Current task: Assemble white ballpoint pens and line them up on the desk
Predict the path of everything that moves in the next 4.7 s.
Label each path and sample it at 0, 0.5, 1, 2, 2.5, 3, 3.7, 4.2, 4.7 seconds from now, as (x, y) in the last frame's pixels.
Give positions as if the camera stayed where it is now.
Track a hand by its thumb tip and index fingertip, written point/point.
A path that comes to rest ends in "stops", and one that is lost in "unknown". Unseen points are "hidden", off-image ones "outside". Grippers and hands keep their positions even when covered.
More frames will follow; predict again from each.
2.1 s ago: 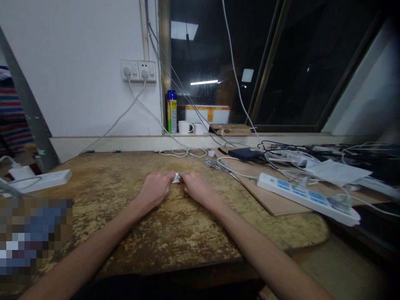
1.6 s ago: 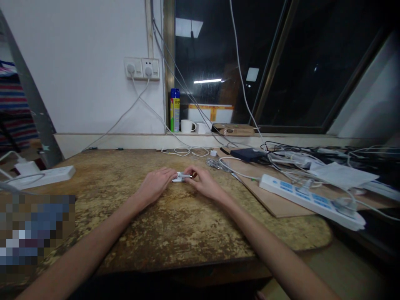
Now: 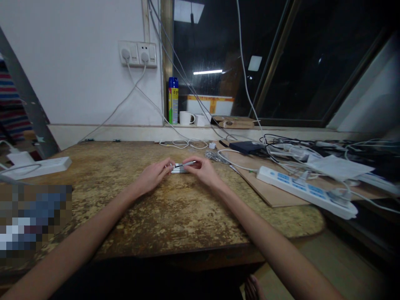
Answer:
white ballpoint pen: (173, 165) (168, 165) (170, 165) (161, 163) (161, 162) (164, 162) (162, 158) (165, 161) (167, 167)
thin dark pen refill: hidden (181, 162) (180, 165) (183, 159) (186, 156) (187, 156) (185, 157) (183, 160) (182, 166)
left hand: (173, 167)/(175, 170) (172, 165)/(176, 165) (174, 168)/(178, 166) (165, 163)/(167, 162) (163, 163)/(168, 161) (166, 163)/(169, 161) (162, 159)/(167, 158) (166, 162)/(170, 160) (172, 168)/(176, 166)
right hand: (184, 168)/(182, 164) (192, 160)/(190, 159) (186, 165)/(186, 170) (193, 160)/(194, 159) (195, 156)/(194, 160) (196, 155)/(195, 163) (195, 156)/(195, 165) (193, 158)/(192, 165) (188, 165)/(188, 169)

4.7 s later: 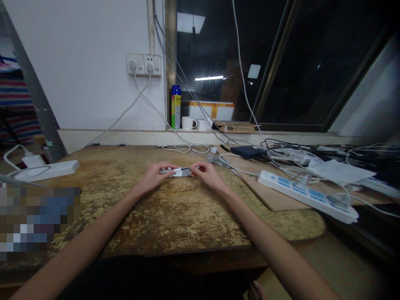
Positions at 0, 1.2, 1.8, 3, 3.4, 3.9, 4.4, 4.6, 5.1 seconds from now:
right hand: (190, 168)/(190, 173) (189, 168)/(189, 172) (189, 169)/(190, 177) (188, 166)/(188, 170) (188, 168)/(189, 173) (196, 163)/(194, 162) (196, 162)/(194, 162) (192, 165)/(191, 163) (188, 167)/(186, 168)

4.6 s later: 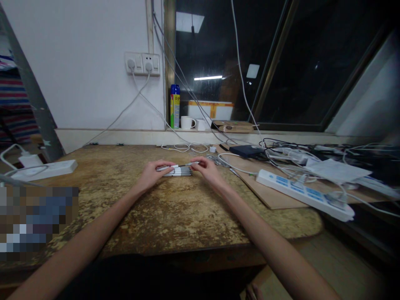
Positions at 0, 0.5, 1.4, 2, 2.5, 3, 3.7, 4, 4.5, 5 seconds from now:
white ballpoint pen: (169, 167) (174, 170) (176, 170) (176, 171) (172, 165) (178, 162) (193, 164) (197, 161) stops
left hand: (174, 168)/(176, 167) (177, 171)/(179, 169) (177, 171)/(180, 169) (179, 173)/(182, 170) (178, 168)/(174, 161) (177, 165)/(180, 163) (163, 158)/(167, 160) stops
right hand: (191, 165)/(191, 162) (187, 167)/(186, 167) (188, 167)/(185, 167) (188, 165)/(184, 168) (185, 169)/(183, 171) (178, 149)/(179, 158) (203, 142)/(201, 150) (208, 142)/(204, 148) stops

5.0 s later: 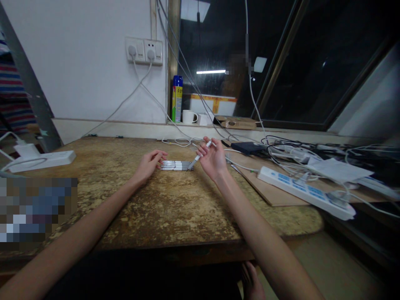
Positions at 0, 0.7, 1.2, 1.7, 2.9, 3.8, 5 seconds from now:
white ballpoint pen: (200, 154) (197, 155) (176, 163) (177, 183) (178, 188) stops
left hand: (164, 154)/(168, 156) (168, 154)/(170, 155) (177, 162)/(176, 164) (166, 187)/(169, 185) (173, 170)/(175, 171) (174, 167)/(172, 173) (176, 167)/(174, 174)
right hand: (212, 134)/(206, 140) (200, 141)/(200, 140) (177, 162)/(178, 164) (190, 185)/(189, 185) (188, 173)/(188, 172) (182, 168)/(182, 173) (178, 171)/(178, 167)

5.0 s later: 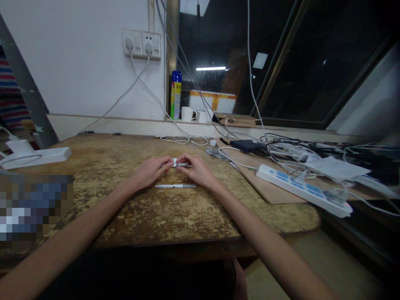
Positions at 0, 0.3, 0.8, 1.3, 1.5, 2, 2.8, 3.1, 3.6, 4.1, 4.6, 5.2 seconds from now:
white ballpoint pen: (176, 165) (175, 165) (173, 162) (164, 160) (164, 160) (161, 158) (157, 158) (158, 158) (159, 156) (157, 153) (164, 159) (165, 160)
thin dark pen refill: hidden hidden hidden (177, 157) (179, 157) (179, 155) (182, 152) (184, 154) (185, 150) (184, 152) (179, 158) (178, 159)
left hand: (174, 164)/(171, 171) (174, 164)/(170, 172) (172, 161)/(171, 168) (169, 160)/(174, 160) (169, 161)/(173, 160) (167, 158)/(171, 154) (163, 159)/(166, 155) (164, 159)/(167, 155) (166, 156)/(167, 155) (163, 152)/(165, 151) (170, 160)/(172, 158) (170, 161)/(173, 159)
right hand: (176, 168)/(176, 165) (176, 169)/(175, 165) (181, 163)/(180, 159) (190, 153)/(188, 153) (193, 153)/(191, 153) (190, 151)/(190, 158) (192, 152)/(192, 154) (194, 150)/(192, 158) (194, 149)/(193, 159) (193, 151)/(192, 161) (185, 157)/(185, 159) (184, 158)/(184, 164)

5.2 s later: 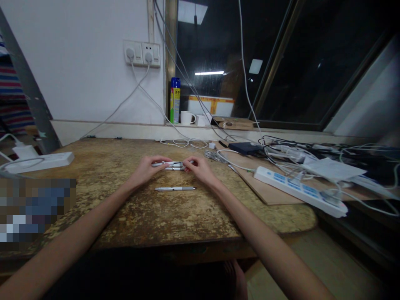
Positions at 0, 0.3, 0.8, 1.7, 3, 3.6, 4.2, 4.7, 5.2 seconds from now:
white ballpoint pen: (164, 163) (163, 163) (164, 163) (171, 167) (173, 168) (171, 165) (176, 167) (199, 158) (199, 157)
left hand: (170, 164)/(172, 163) (169, 163)/(170, 161) (170, 163)/(172, 161) (174, 168)/(176, 165) (173, 170)/(176, 166) (173, 167)/(173, 163) (178, 169)/(180, 168) (169, 160)/(173, 164) (169, 160)/(173, 164)
right hand: (183, 162)/(183, 167) (191, 156)/(189, 156) (188, 157)/(187, 156) (182, 160)/(179, 164) (181, 162)/(177, 165) (180, 163)/(176, 165) (179, 157)/(177, 163) (208, 139)/(203, 150) (212, 137)/(205, 152)

